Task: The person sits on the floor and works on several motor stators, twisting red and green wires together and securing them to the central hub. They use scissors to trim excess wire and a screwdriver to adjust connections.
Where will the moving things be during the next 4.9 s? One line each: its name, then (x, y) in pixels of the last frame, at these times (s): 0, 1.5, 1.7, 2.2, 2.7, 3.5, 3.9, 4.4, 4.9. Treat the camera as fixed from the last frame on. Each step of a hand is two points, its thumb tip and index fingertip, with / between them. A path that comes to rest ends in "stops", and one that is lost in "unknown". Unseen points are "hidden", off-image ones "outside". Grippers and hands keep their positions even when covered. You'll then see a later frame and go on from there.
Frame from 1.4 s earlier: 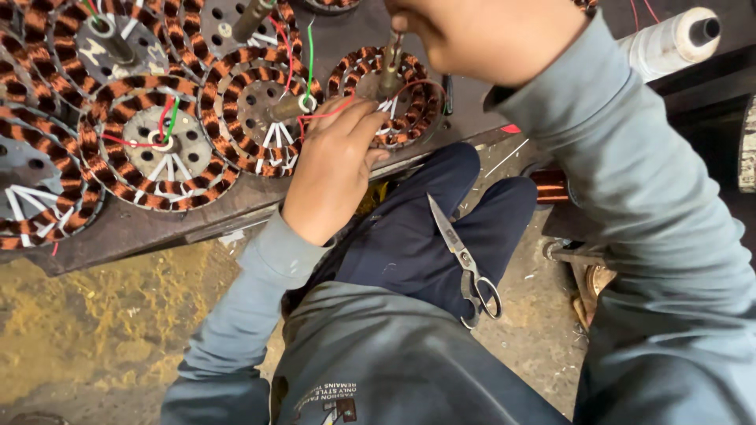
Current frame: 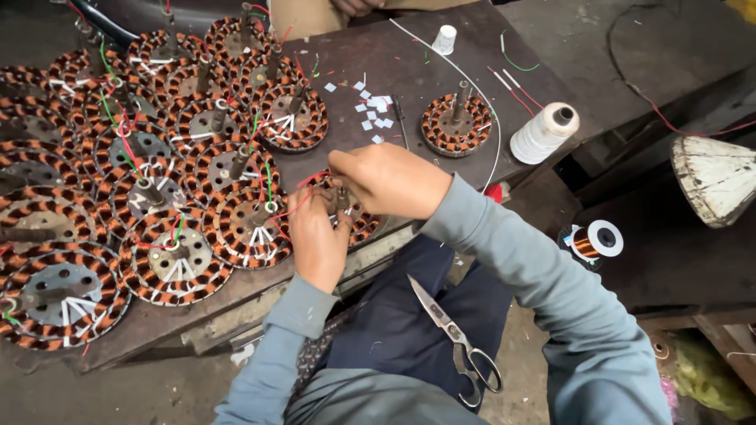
copper-wound motor stator: (337, 208) (338, 208) (338, 207) (338, 207) (335, 204) (333, 200) (334, 195) (333, 191) (335, 198)
left hand: (341, 214)/(331, 209) (334, 217)/(320, 202) (335, 217)/(323, 203) (333, 218)/(324, 206) (328, 220)/(324, 213) (341, 224)/(331, 208) (340, 226)/(328, 203) (331, 217)/(331, 205) (330, 226)/(331, 213)
right hand: (343, 187)/(345, 173) (352, 196)/(350, 188) (366, 194)/(358, 189) (377, 184)/(357, 179) (370, 186)/(361, 185) (356, 192)/(364, 188) (361, 217)/(360, 199) (396, 303)/(388, 289) (386, 221)/(391, 204)

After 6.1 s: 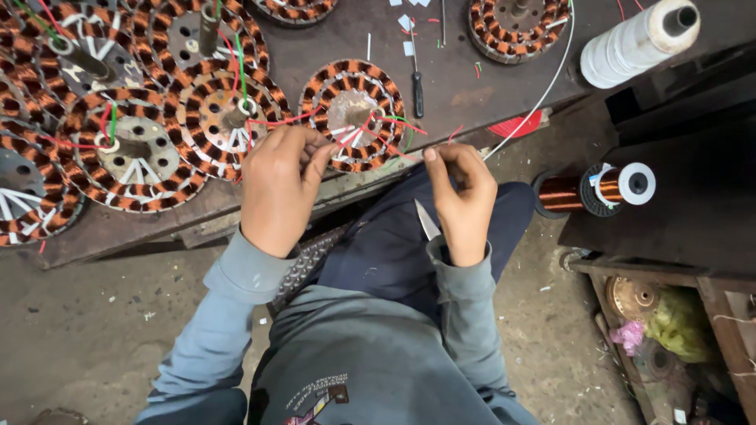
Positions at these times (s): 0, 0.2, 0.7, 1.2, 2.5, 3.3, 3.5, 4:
metal scissors: (429, 222) (429, 222) (429, 222) (439, 249) (465, 255) (437, 200) stops
red and green lead wires: (408, 151) (408, 142) (416, 146) (406, 197) (435, 165) (428, 138) (428, 143) (437, 164)
left hand: (334, 150)/(318, 148) (332, 155)/(323, 147) (382, 160)/(401, 109) (395, 187)/(413, 167) (413, 164)/(429, 153) (417, 153)/(417, 134) (415, 158)/(417, 139) (426, 179)/(424, 157)
right hand: (428, 153)/(433, 153) (435, 150)/(449, 137) (450, 149)/(473, 130) (438, 270)/(449, 253) (428, 307)/(444, 273) (396, 261)/(431, 232) (394, 267)/(436, 229) (397, 247)/(441, 229)

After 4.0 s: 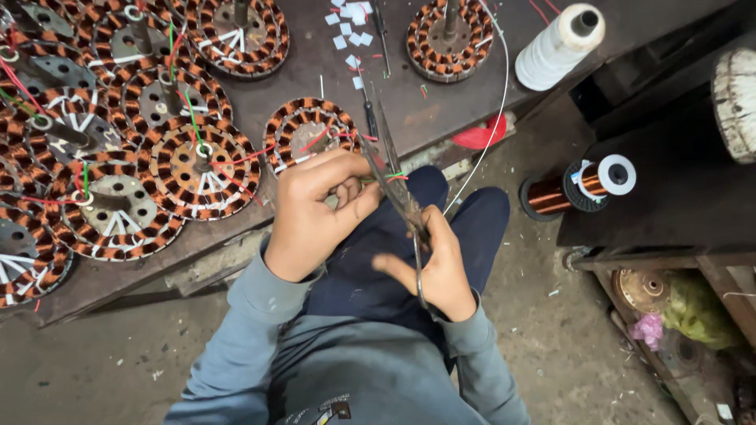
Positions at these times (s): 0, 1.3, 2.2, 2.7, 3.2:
metal scissors: (408, 210) (421, 291) (330, 245) stops
red and green lead wires: (383, 176) hidden (331, 192) (307, 176) (307, 174)
left hand: (378, 191)/(372, 172) (375, 216)/(372, 199) (301, 188)/(281, 171) (294, 197)/(288, 181) (290, 196)/(289, 176)
right hand: (377, 260)/(416, 236) (442, 325)/(450, 301) (349, 202)/(351, 198) (319, 185)/(319, 188) (319, 187)/(317, 186)

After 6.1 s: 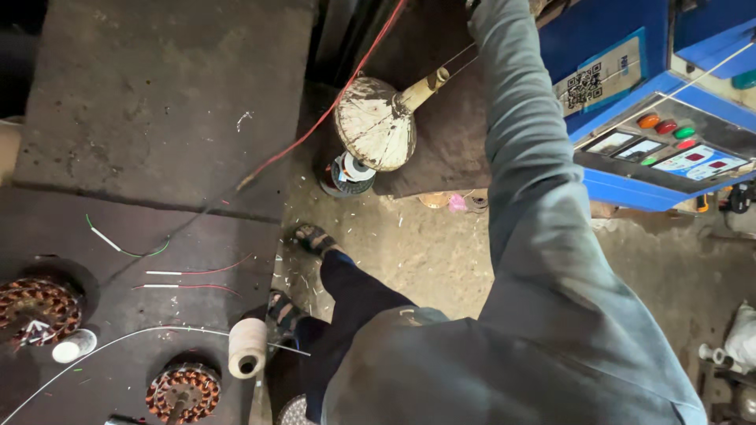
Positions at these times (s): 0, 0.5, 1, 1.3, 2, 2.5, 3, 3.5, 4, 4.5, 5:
metal scissors: hidden hidden (467, 22) (405, 223) (362, 400) outside outside outside stops

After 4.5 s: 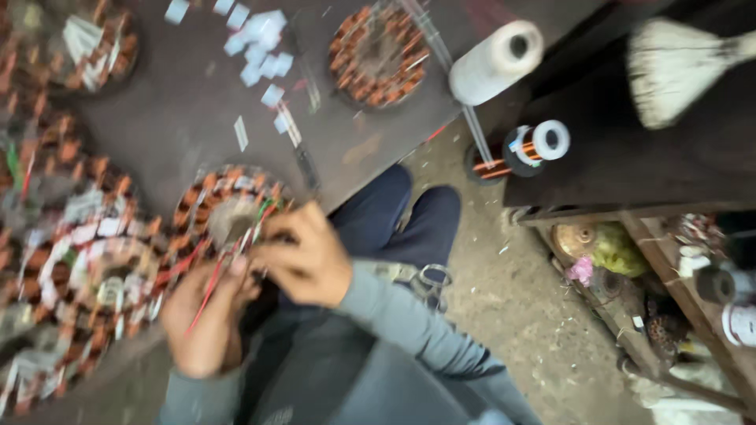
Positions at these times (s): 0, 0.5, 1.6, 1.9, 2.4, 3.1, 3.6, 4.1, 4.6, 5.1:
copper-wound motor stator: (233, 220) (225, 229) (224, 231) (229, 230) (220, 233) (218, 238) (224, 232) (230, 226) stops
red and green lead wires: (260, 218) (249, 223) (245, 222) (249, 221) (239, 222) (234, 228) (241, 222) (254, 209) stops
left hand: (238, 267)/(237, 263) (234, 287)/(225, 268) (238, 295)/(228, 279) (244, 279)/(254, 283) (231, 291)/(224, 279) (232, 292)/(222, 285) (240, 302)/(225, 289) (237, 282)/(234, 283) (228, 298)/(237, 274) (234, 277)/(223, 279)

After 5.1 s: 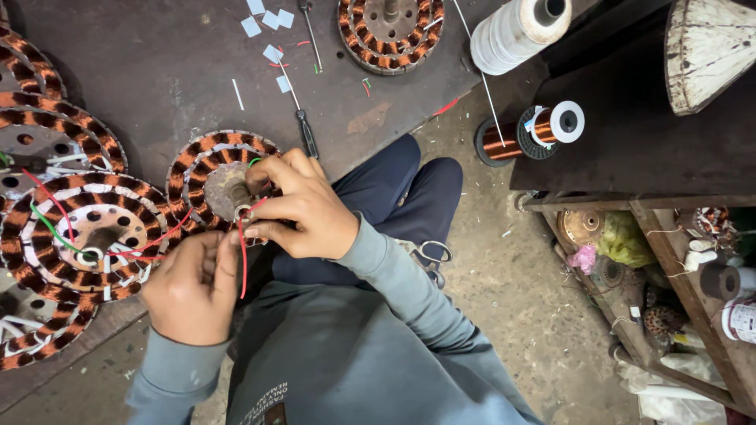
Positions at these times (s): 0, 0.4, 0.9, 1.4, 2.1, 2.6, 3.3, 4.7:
copper-wound motor stator: (227, 188) (226, 185) (224, 187) (223, 188) (218, 189) (222, 190) (223, 185) (225, 167)
left hand: (231, 238)/(220, 240) (234, 252)/(212, 245) (230, 247)/(218, 236) (223, 242)/(209, 233) (218, 238)/(233, 250) (221, 255)/(223, 236) (223, 235)/(216, 241) (226, 234)/(216, 224)
right hand: (254, 239)/(251, 219) (252, 239)/(249, 218) (250, 239)/(248, 217) (248, 240)/(246, 219) (244, 245)/(242, 224) (249, 244)/(244, 221) (249, 242)/(238, 225) (277, 215)/(274, 191)

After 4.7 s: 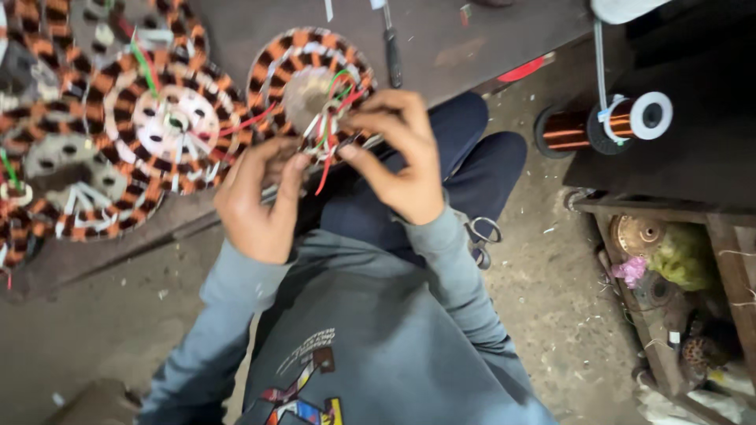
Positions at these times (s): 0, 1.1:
red and green lead wires: (339, 92) (332, 134)
left hand: (296, 159)/(288, 147) (309, 130)/(275, 96)
right hand: (348, 152)/(352, 124) (355, 84)/(360, 92)

